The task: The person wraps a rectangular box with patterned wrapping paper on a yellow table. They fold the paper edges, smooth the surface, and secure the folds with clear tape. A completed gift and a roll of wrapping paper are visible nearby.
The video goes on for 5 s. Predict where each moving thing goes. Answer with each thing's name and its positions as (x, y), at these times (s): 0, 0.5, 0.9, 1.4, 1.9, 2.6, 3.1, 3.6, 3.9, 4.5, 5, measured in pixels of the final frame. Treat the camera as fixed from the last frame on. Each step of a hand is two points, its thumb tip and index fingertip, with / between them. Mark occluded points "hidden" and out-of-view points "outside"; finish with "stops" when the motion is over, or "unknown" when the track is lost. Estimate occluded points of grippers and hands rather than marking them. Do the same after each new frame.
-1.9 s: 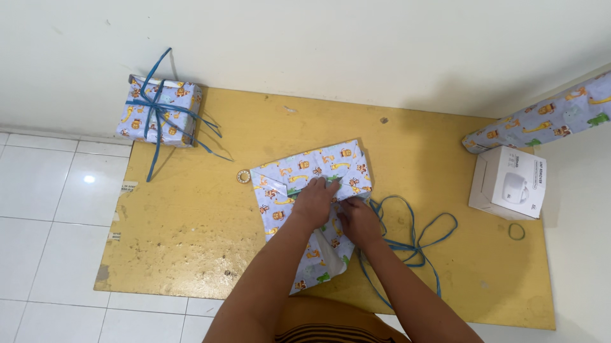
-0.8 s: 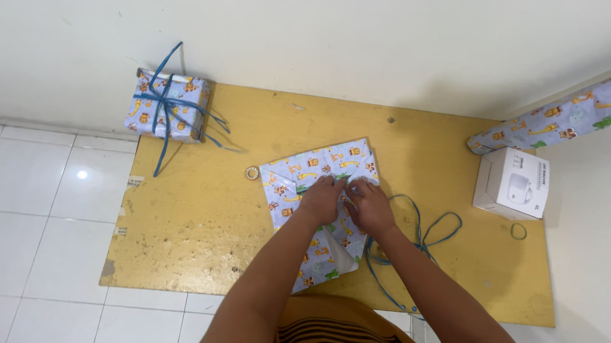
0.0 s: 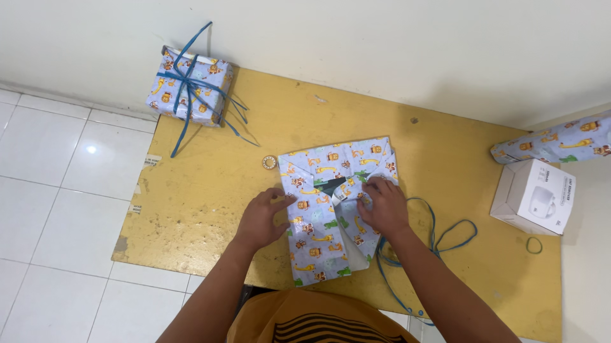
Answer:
left hand: (288, 227)/(295, 200) (334, 215)/(323, 208) (331, 215)/(333, 200) (340, 214)/(334, 203) (337, 206)/(336, 202) (329, 210)/(325, 196) (330, 212)/(328, 198) (340, 202)/(348, 189) (340, 199)/(353, 180) (351, 203)/(357, 175) (345, 198)/(359, 177)
right hand: (360, 200)/(363, 189) (355, 204)/(364, 186) (358, 205)/(365, 185) (360, 205)/(365, 185) (360, 205)/(366, 186) (351, 205)/(367, 186) (330, 210)/(367, 186) (351, 214)/(369, 185) (361, 205)/(366, 180) (361, 210)/(367, 177) (362, 223)/(365, 213)

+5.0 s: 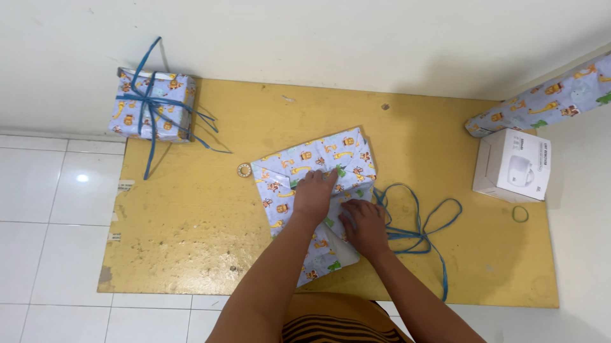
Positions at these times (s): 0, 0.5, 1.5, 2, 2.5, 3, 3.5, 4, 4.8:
left hand: (323, 193)/(333, 171) (324, 190)/(333, 171) (336, 197)/(336, 174) (329, 187)/(335, 177) (329, 189)/(334, 176) (331, 190)/(334, 176) (331, 193)/(334, 175) (279, 199)/(284, 189) (277, 227)/(277, 204)
right hand: (343, 217)/(344, 205) (339, 215)/(339, 196) (345, 211)/(350, 189) (342, 212)/(350, 190) (343, 205)/(347, 197) (345, 203)/(344, 194) (337, 194)/(334, 178) stops

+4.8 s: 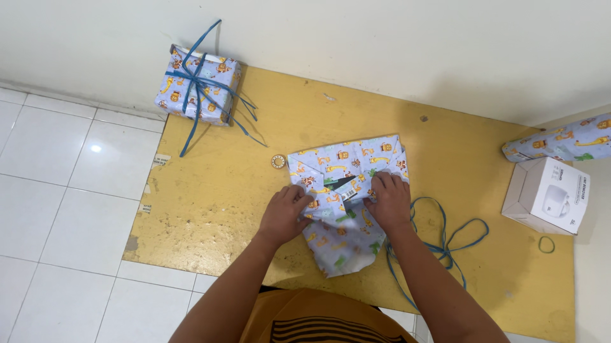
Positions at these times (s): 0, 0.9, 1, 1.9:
left hand: (309, 223)/(313, 201) (322, 219)/(331, 202) (324, 222)/(332, 202) (331, 201)/(335, 192)

